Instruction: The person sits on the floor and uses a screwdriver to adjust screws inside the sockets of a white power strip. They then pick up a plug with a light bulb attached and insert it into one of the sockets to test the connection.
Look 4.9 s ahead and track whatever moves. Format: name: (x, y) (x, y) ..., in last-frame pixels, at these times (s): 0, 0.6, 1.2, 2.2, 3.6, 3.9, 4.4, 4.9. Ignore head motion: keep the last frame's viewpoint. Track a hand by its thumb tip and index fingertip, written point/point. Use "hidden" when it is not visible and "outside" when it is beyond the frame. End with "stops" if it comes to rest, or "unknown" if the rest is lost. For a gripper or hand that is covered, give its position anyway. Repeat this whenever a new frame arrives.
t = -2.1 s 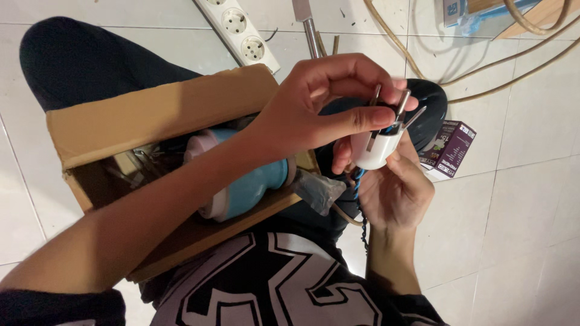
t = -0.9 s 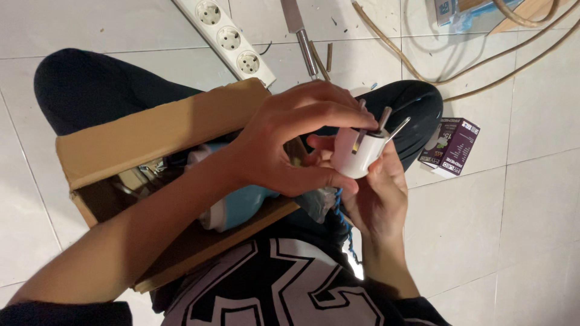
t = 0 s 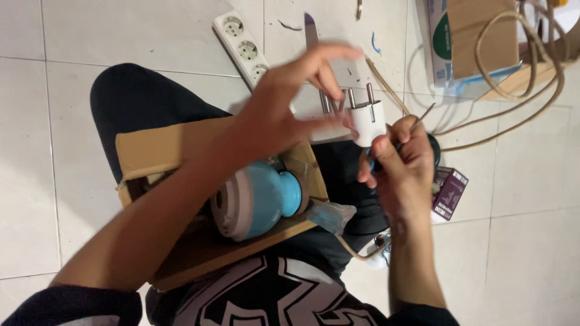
white four-socket power strip: (253, 62) (253, 62) (249, 60) (309, 8) (345, 28) (346, 26) (343, 25) (375, 33)
white plug with blue twisted cord: (368, 122) (287, 77) (282, 101) (351, 104) (342, 106) (343, 105) (343, 104) (358, 108)
small dark-handled screwdriver: (409, 131) (339, 99) (300, 81) (405, 106) (375, 68) (374, 66) hidden hidden
left hand: (351, 124)/(359, 57) (247, 106)/(241, 90) (246, 80)/(242, 76) (318, 14)/(327, 8) (324, 10)/(360, 26) (324, 13)/(359, 26) (335, 41)/(355, 54) (366, 78)/(358, 44)
right hand: (378, 135)/(398, 138) (284, 73)/(304, 66) (278, 99)/(302, 94) (354, 122)/(394, 123) (340, 112)/(383, 105) (345, 109)/(381, 105) (366, 99)/(380, 81) (373, 105)/(381, 87)

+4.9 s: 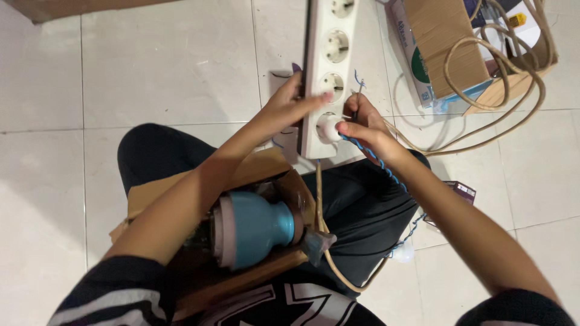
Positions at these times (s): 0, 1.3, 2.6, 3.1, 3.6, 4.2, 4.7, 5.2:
white four-socket power strip: (330, 66) (359, 62) (323, 63) (322, 63) (330, 68) (335, 87) (303, 53) (311, 49)
white plug with blue twisted cord: (331, 128) (347, 121) (336, 122) (328, 125) (331, 129) (342, 140) (369, 134) (375, 108)
left hand: (327, 100)/(324, 78) (346, 127)/(333, 80) (319, 77)/(322, 85) (334, 101)/(327, 88) (335, 107)/(332, 91) (340, 119)/(341, 103) (314, 88)/(317, 91) (314, 83)/(325, 88)
right hand: (341, 123)/(349, 109) (355, 118)/(376, 108) (336, 138)/(336, 112) (329, 136)/(336, 109) (331, 143)/(342, 120) (344, 152)/(349, 129) (373, 143)/(381, 120) (376, 123)/(375, 107)

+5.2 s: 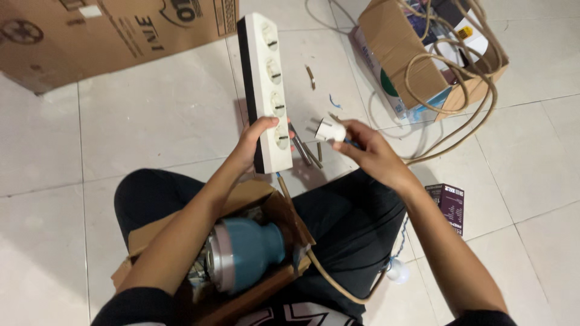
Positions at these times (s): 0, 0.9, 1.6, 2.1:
white four-socket power strip: (266, 93) (250, 93) (267, 101) (265, 99)
white plug with blue twisted cord: (331, 131) (382, 122) (305, 108) (313, 99)
left hand: (274, 121)/(288, 122) (217, 92)/(288, 90) (244, 96)/(284, 103) (244, 99)/(280, 103)
right hand: (333, 144)/(332, 130) (398, 136)/(359, 118) (307, 123)/(309, 106) (331, 107)/(301, 119)

